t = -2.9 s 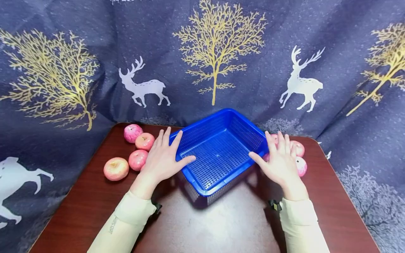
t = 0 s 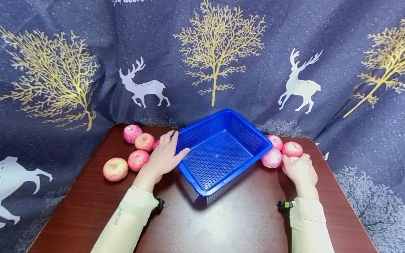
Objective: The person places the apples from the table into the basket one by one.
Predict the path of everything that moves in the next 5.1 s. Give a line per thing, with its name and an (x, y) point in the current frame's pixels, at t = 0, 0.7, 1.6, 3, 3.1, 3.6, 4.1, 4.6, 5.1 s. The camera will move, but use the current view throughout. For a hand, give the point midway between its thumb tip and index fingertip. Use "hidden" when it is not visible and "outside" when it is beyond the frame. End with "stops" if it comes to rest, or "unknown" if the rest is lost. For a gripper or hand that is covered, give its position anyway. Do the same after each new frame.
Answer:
pink-red apple: (291, 166) (292, 167) (299, 164) (277, 148) (274, 147) (258, 139) (243, 132) (232, 125) (226, 122)
right hand: (295, 159) (293, 162) (303, 159) (277, 141) (274, 139) (256, 132) (240, 126) (229, 121) (222, 120)

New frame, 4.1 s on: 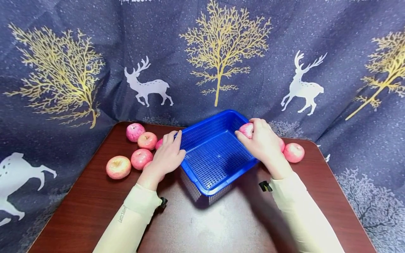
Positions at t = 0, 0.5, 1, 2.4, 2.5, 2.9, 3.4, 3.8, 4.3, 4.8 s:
pink-red apple: (248, 132) (238, 125) (231, 122) (226, 127) (226, 127) (226, 129) stops
right hand: (244, 127) (233, 122) (226, 120) (221, 124) (221, 125) (221, 127) (221, 126) (220, 127) stops

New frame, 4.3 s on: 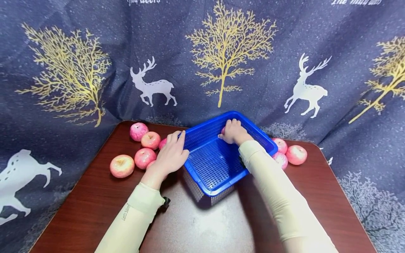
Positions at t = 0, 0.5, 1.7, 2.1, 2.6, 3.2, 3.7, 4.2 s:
right hand: (224, 130) (223, 130) (225, 130) (225, 130) (224, 129) (221, 124) (224, 117) (234, 117)

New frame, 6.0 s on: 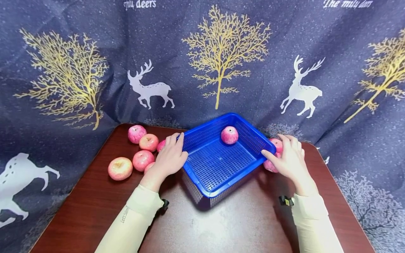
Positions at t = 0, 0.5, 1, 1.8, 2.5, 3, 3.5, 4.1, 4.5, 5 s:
right hand: (270, 143) (276, 148) (275, 153) (269, 156) (268, 158) (267, 158) (267, 159) (270, 159) (272, 158) (275, 158)

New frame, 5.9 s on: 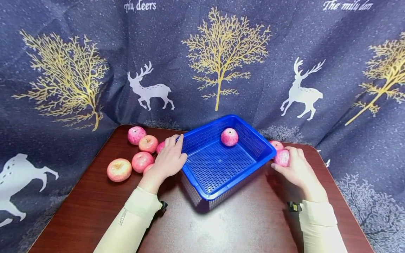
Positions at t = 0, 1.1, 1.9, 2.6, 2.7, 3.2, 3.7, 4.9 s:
pink-red apple: (283, 158) (287, 156) (292, 154) (293, 150) (292, 149) (283, 148) (273, 145) (242, 129)
right hand: (279, 158) (284, 156) (290, 153) (292, 147) (291, 147) (281, 145) (270, 142) (237, 128)

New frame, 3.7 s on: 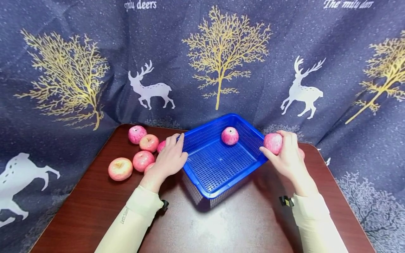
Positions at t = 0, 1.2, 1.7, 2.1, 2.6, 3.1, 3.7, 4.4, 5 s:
pink-red apple: (273, 143) (242, 127) (231, 124) (229, 125) (226, 122) (224, 119) (223, 126) (218, 136) (217, 141)
right hand: (270, 141) (237, 126) (227, 123) (226, 124) (222, 121) (220, 119) (219, 125) (214, 137) (213, 141)

